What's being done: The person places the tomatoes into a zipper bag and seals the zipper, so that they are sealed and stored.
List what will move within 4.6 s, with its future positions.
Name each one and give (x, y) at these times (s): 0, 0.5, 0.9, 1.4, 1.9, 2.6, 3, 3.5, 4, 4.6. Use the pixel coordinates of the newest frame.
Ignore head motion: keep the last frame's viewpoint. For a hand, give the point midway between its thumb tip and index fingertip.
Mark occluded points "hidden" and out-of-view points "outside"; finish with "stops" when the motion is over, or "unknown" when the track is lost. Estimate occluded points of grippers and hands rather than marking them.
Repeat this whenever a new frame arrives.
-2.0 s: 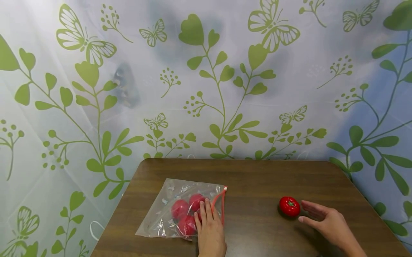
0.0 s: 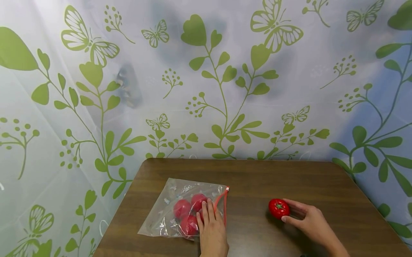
red tomato: (279, 208) (263, 207) (251, 207) (236, 208) (226, 211) (225, 210) (223, 208) (221, 207) (219, 207) (214, 207)
right hand: (286, 211) (270, 209) (258, 207) (242, 208) (231, 211) (229, 211) (226, 209) (224, 208) (222, 207) (218, 208)

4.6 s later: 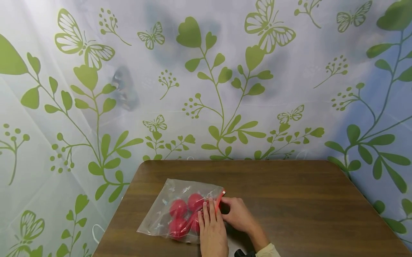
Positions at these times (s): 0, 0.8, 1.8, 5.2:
clear zipper bag of tomatoes: (183, 210) (182, 210) (187, 210) (202, 219)
left hand: (220, 219) (218, 216) (230, 219) (208, 183)

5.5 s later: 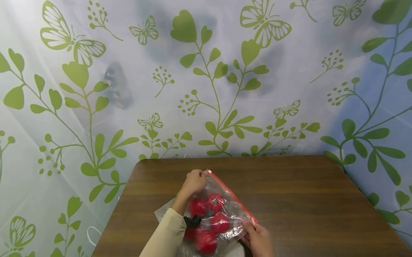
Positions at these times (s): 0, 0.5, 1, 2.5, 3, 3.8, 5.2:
clear zipper bag of tomatoes: (207, 218) (217, 215) (221, 213) (220, 215) stops
left hand: (208, 178) (203, 172) (203, 169) (211, 173) (213, 173) (211, 174) (198, 173)
right hand: (245, 222) (256, 206) (262, 195) (236, 175) (214, 173) (219, 177) (262, 196)

